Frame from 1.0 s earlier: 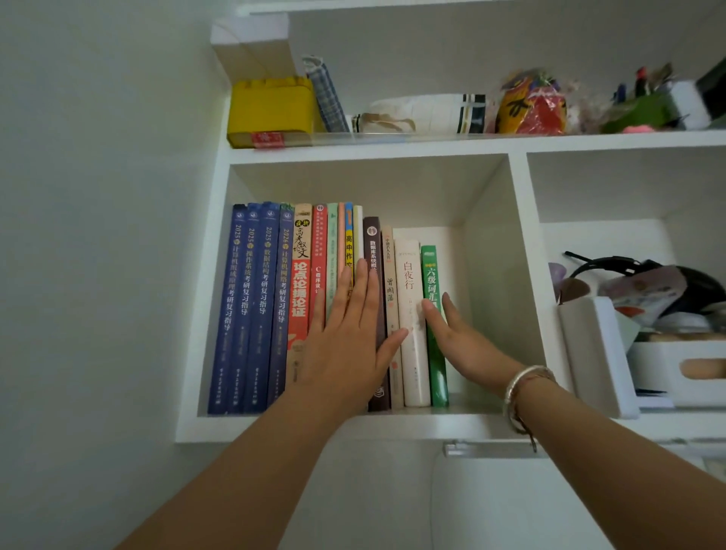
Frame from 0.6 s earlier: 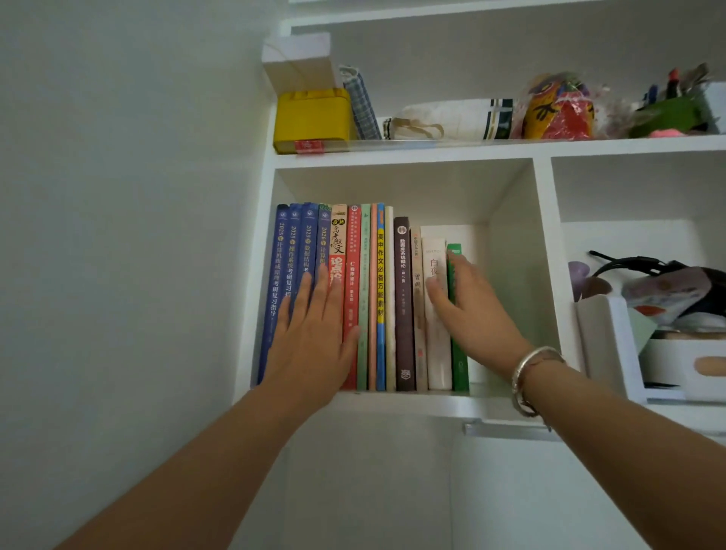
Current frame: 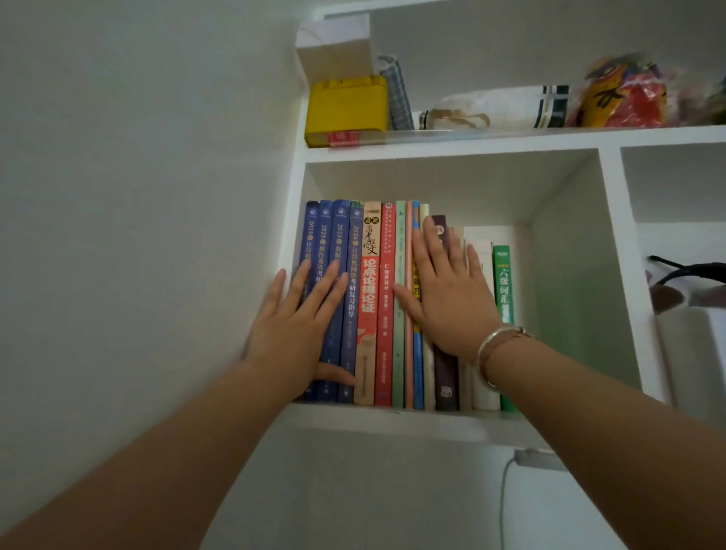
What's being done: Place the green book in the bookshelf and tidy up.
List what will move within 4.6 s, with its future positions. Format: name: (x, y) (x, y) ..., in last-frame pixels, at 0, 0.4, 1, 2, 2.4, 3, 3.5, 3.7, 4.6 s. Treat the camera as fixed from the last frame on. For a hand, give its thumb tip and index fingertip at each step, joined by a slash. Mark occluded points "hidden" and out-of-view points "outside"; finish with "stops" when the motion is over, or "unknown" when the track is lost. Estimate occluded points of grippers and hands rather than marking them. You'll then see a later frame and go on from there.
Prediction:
green book: (506, 318) (506, 318) (506, 318) (506, 318) (506, 318) (514, 328) (520, 327) stops
thick white book: (485, 386) (485, 386) (485, 386) (485, 386) (485, 386) (485, 323) (486, 321) (485, 319) (479, 318)
thin beige book: (465, 383) (465, 383) (468, 317) (461, 314) stops
left hand: (362, 374)/(343, 265) (456, 321)/(443, 226) (462, 332)/(439, 224) (471, 357)/(457, 249) (491, 340)/(475, 240) (484, 356)/(464, 241) (484, 356)/(462, 242) (487, 357)/(463, 242) (493, 368)/(473, 247)
right hand: (394, 281)/(419, 225) (481, 251)/(478, 210) (460, 229)/(465, 225) (445, 235)/(453, 234) (470, 242)/(477, 244) (456, 275)/(474, 257) (456, 270)/(472, 256) (470, 278)/(484, 265) (486, 338)/(488, 302)

